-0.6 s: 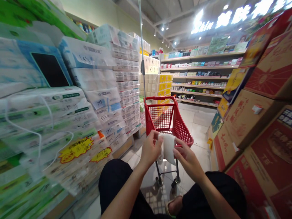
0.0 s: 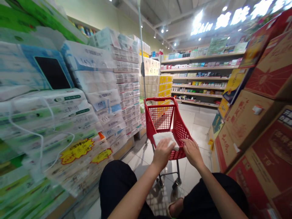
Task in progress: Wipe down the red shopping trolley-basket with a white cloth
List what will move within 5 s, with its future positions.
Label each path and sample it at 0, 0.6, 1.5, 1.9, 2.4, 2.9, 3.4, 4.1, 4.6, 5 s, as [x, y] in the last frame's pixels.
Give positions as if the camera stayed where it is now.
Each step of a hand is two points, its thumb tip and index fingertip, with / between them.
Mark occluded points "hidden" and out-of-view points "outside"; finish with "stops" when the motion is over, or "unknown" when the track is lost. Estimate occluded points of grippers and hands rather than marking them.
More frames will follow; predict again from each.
white cloth: [166, 141] [164, 146] [169, 146] [165, 143] [172, 145] [167, 135] [174, 145] [169, 142] [162, 137] [172, 142]
red shopping trolley: [166, 127] [167, 128] [168, 128] [169, 128] [171, 129] [172, 128] [171, 129] [166, 129] stops
left hand: [170, 147]/[174, 142] [165, 150]/[173, 147] [171, 152]/[177, 147] [169, 149]/[172, 147] [172, 152]/[178, 148] [165, 146]/[169, 139] [183, 154]/[181, 150] [176, 148]/[177, 145] [172, 143]/[172, 139] [180, 149]/[181, 145]
right hand: [185, 146]/[181, 140] [189, 151]/[184, 146] [191, 152]/[186, 147] [184, 152]/[182, 147] [182, 159]/[178, 149] [180, 156]/[182, 152] [182, 155]/[185, 154] [187, 154]/[187, 154] [179, 151]/[181, 152] [180, 152]/[184, 152]

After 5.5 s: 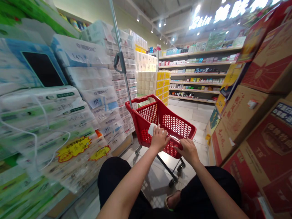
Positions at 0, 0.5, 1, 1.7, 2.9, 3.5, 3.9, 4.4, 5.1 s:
white cloth: [157, 132] [153, 127] [167, 135] [160, 128] [142, 120] [160, 130] [149, 124] [150, 124] [160, 130]
left hand: [171, 137]/[168, 133] [157, 132]/[162, 128] [177, 145]/[177, 136] [166, 135]/[167, 127] [143, 130]/[148, 119] [163, 141]/[168, 128] [156, 137]/[158, 124] [154, 135]/[158, 124] [167, 145]/[168, 130]
right hand: [176, 146]/[181, 147] [177, 147]/[182, 148] [179, 145]/[183, 145] [170, 140]/[171, 132] [177, 140]/[176, 131] [174, 141]/[174, 132] [172, 142]/[173, 132] [172, 143]/[172, 132] [176, 142]/[178, 141]

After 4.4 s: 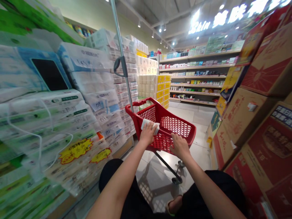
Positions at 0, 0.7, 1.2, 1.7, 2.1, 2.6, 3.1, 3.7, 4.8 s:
white cloth: [150, 127] [160, 132] [154, 129] [162, 135] [164, 137] [174, 141] [178, 145] [176, 147] [181, 139]
left hand: [155, 137]/[159, 126] [167, 148]/[169, 132] [159, 142]/[161, 130] [158, 136]/[162, 124] [153, 137]/[159, 127] [160, 143]/[163, 131] [157, 142]/[161, 132] [152, 142]/[156, 134] [174, 149]/[171, 146]
right hand: [173, 145]/[172, 134] [177, 145]/[178, 143] [168, 143]/[169, 142] [165, 136]/[164, 127] [171, 142]/[165, 133] [166, 140]/[166, 135] [179, 144]/[176, 141] [177, 146]/[175, 144] [182, 139]/[181, 138]

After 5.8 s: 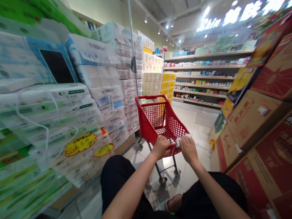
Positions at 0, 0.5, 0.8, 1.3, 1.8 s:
left hand: [171, 150]/[169, 148] [171, 151]/[167, 149] [169, 151]/[166, 148] [168, 143]/[162, 143] [173, 149]/[168, 139]
right hand: [180, 142]/[178, 141] [182, 144]/[180, 140] [181, 144]/[180, 142] [184, 145]/[180, 139] [179, 149]/[173, 144]

